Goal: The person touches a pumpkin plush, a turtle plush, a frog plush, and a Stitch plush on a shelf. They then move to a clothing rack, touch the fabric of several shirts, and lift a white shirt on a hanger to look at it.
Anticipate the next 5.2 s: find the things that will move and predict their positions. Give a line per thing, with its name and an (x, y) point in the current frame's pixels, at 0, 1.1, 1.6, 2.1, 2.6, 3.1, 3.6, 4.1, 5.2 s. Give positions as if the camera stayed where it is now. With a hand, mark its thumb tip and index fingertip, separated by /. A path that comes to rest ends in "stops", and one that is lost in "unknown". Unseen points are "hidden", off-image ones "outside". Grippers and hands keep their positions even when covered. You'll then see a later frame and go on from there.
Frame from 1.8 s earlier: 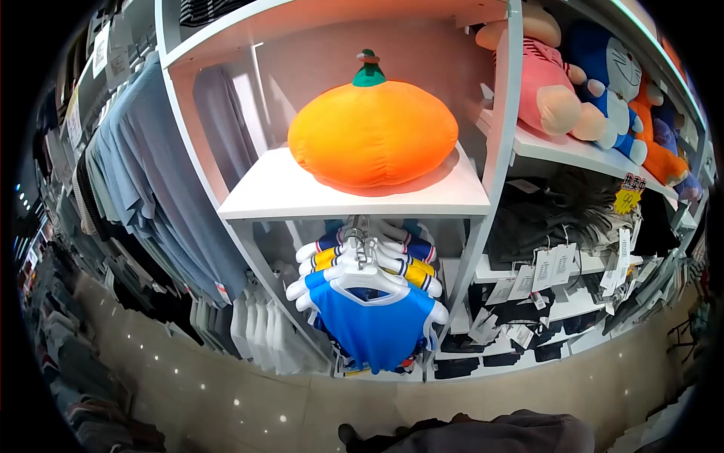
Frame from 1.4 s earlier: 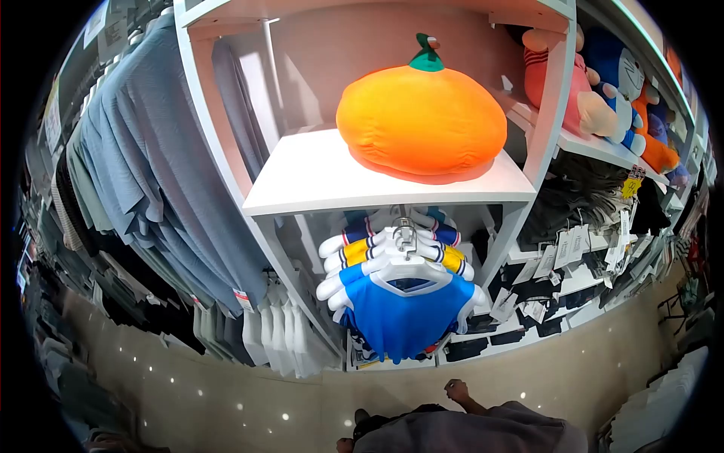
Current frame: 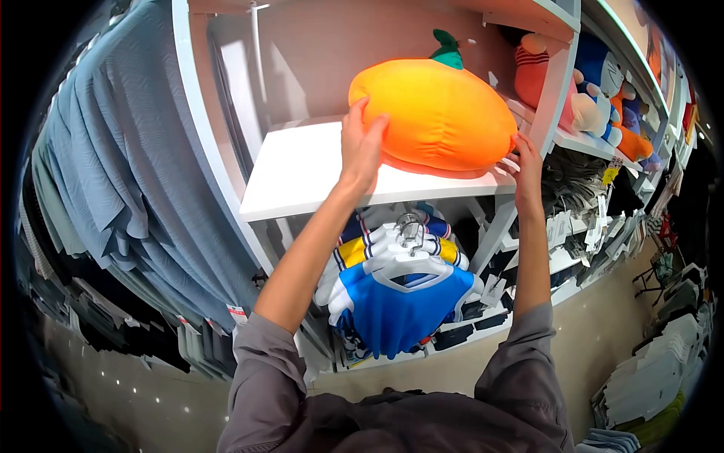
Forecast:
orange pumpkin plush: (433, 114) (444, 116) (438, 114) (438, 115) (445, 115) (451, 118) (448, 114) (444, 82) (442, 105)
left hand: (380, 115)/(370, 102) (381, 121)/(380, 114) (467, 197)/(465, 160) (351, 104)/(349, 106) (435, 143)/(412, 116) (434, 171)/(437, 143) (378, 89)/(387, 94) (368, 48)/(370, 58) (383, 95)/(376, 83)
right hand: (516, 135)/(511, 131) (525, 143)/(516, 138) (513, 120)/(497, 113) (498, 165)/(505, 151) (523, 131)/(511, 130) (528, 153)/(532, 143) (527, 136)/(525, 122) (533, 86)/(522, 97) (523, 114)/(512, 109)

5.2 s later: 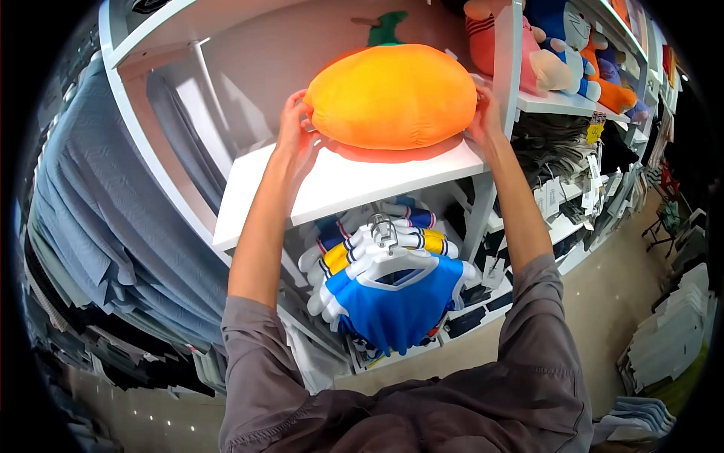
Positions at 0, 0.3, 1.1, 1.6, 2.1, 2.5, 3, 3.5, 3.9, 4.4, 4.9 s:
orange pumpkin plush: (390, 96) (392, 100) (385, 103) (383, 107) (385, 105) (384, 108) (387, 102) (379, 112) stops
left hand: (317, 104)/(313, 92) (315, 108)/(314, 98) (352, 123)/(332, 110) (304, 96)/(301, 97) (366, 113)/(331, 101) (321, 111)/(303, 107) (319, 108)/(314, 101) (324, 159)/(319, 138) (384, 327)/(386, 320) (377, 353)/(379, 350) (300, 413)/(297, 402)
right hand: (478, 86)/(467, 83) (473, 94)/(464, 92) (469, 85)/(457, 84) (454, 113)/(467, 101) (470, 89)/(467, 84) (480, 106)/(482, 102) (465, 103)/(467, 97) (489, 150)/(492, 133) (435, 305)/(433, 302) (392, 353)/(388, 351) (309, 412)/(304, 402)

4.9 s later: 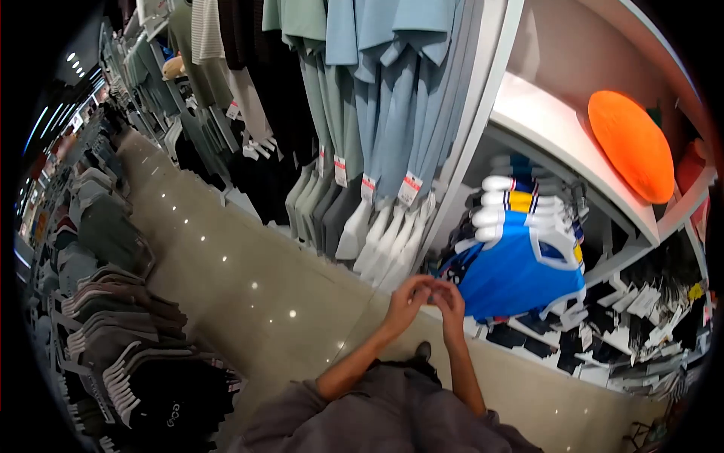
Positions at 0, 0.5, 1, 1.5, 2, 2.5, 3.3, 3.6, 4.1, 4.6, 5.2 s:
left hand: (427, 290)/(430, 279) (319, 252)/(331, 234) (259, 220)/(274, 208) (274, 219)/(280, 210) (253, 203)/(264, 194) (217, 200)/(228, 192) (211, 208)/(225, 203) (205, 195)/(218, 190) (181, 174)/(192, 167) (176, 170)/(186, 163) (175, 162)/(186, 157)
right hand: (434, 295)/(435, 283) (365, 256)/(357, 240) (316, 214)/(304, 206) (276, 220)/(281, 207) (253, 202)/(263, 192) (214, 197)/(226, 191) (213, 209)/(227, 205) (205, 194)/(219, 191) (180, 170)/(191, 167) (175, 168)/(187, 163) (174, 162)/(185, 157)

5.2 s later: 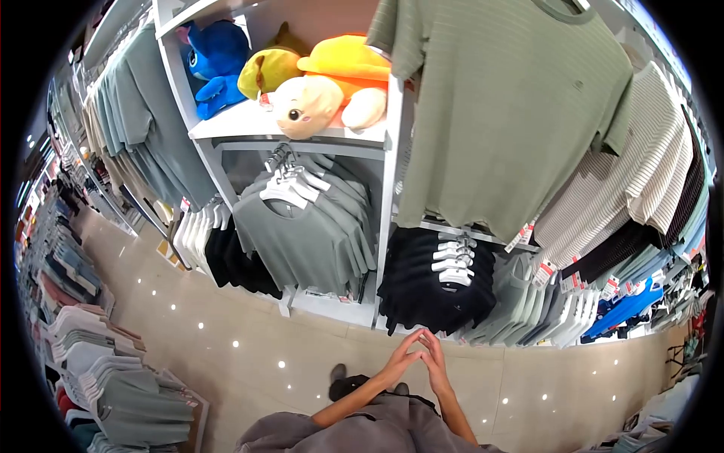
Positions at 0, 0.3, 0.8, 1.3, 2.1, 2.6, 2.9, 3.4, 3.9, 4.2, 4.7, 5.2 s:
orange and cream turtle plush: (336, 84) (336, 84) (336, 84) (336, 84) (336, 84) (336, 84) (336, 84) (336, 84) (336, 84) (336, 84) (343, 78) (355, 79)
left hand: (419, 352)/(421, 330) (354, 325)/(360, 305) (279, 313)/(288, 294) (273, 309)/(282, 290) (216, 256)/(227, 242) (208, 236)/(218, 222) (187, 179)/(204, 165) (203, 146)/(218, 128) (246, 93)/(257, 81) (283, 63)/(290, 57) (301, 64)/(308, 54) (308, 64)/(315, 53)
right hand: (422, 352)/(425, 330) (353, 325)/(363, 304) (274, 311)/(288, 293) (269, 307)/(285, 291) (214, 256)/(226, 241) (205, 236)/(216, 220) (193, 183)/(201, 164) (201, 148)/(213, 129) (315, 83)/(318, 82) (365, 90)/(370, 88) (363, 74)/(367, 78) (367, 66)/(376, 63)

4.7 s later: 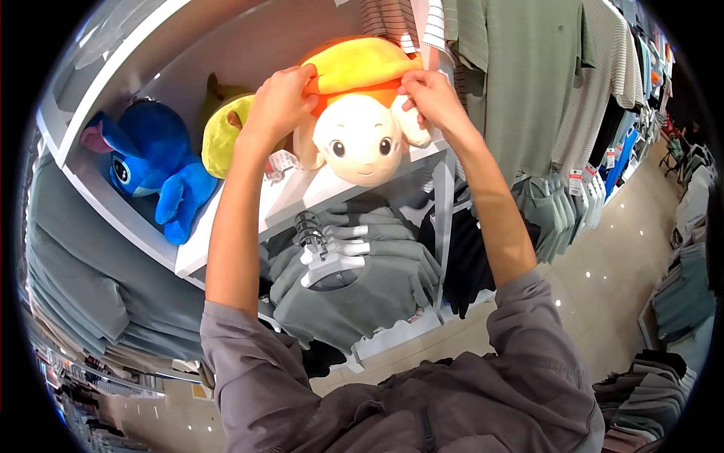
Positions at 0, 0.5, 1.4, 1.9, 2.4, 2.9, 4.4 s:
green frog plush: (228, 131) (228, 131) (228, 131) (230, 145) (245, 135) (240, 123) (229, 94)
left hand: (312, 95)/(312, 79) (319, 92)/(318, 76) (275, 101)/(265, 89) (194, 174)/(188, 168) (204, 157)/(208, 160) (194, 137)/(191, 136) (210, 89)/(178, 96)
right hand: (403, 80)/(398, 84) (392, 70)/(389, 66) (360, 42)/(356, 39) (200, 122)/(220, 103) (229, 115)/(252, 93) (232, 94)/(260, 83) (230, 45)/(243, 37)

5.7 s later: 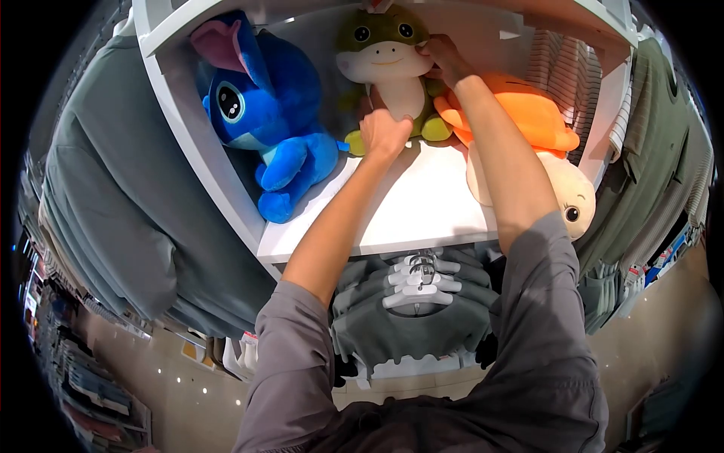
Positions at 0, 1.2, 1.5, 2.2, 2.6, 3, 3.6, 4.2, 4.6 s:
green frog plush: (391, 78) (385, 74) (386, 72) (378, 78) (380, 76) (381, 79) (382, 73) (379, 85) (379, 85)
left hand: (406, 119)/(389, 122) (403, 118)/(383, 122) (402, 119)/(386, 123) (393, 126)/(376, 115) (376, 154)/(365, 136) (394, 128)/(362, 113) (395, 109)/(356, 85) (396, 122)/(356, 105) (324, 185)/(318, 181)
right hand: (413, 46)/(414, 39) (364, 31)/(366, 35) (360, 32)/(364, 42) (374, 45)/(373, 60) (363, 75)/(358, 56) (394, 74)/(425, 53) (382, 104)/(414, 72) (383, 107)/(402, 101) (333, 115)/(343, 107)

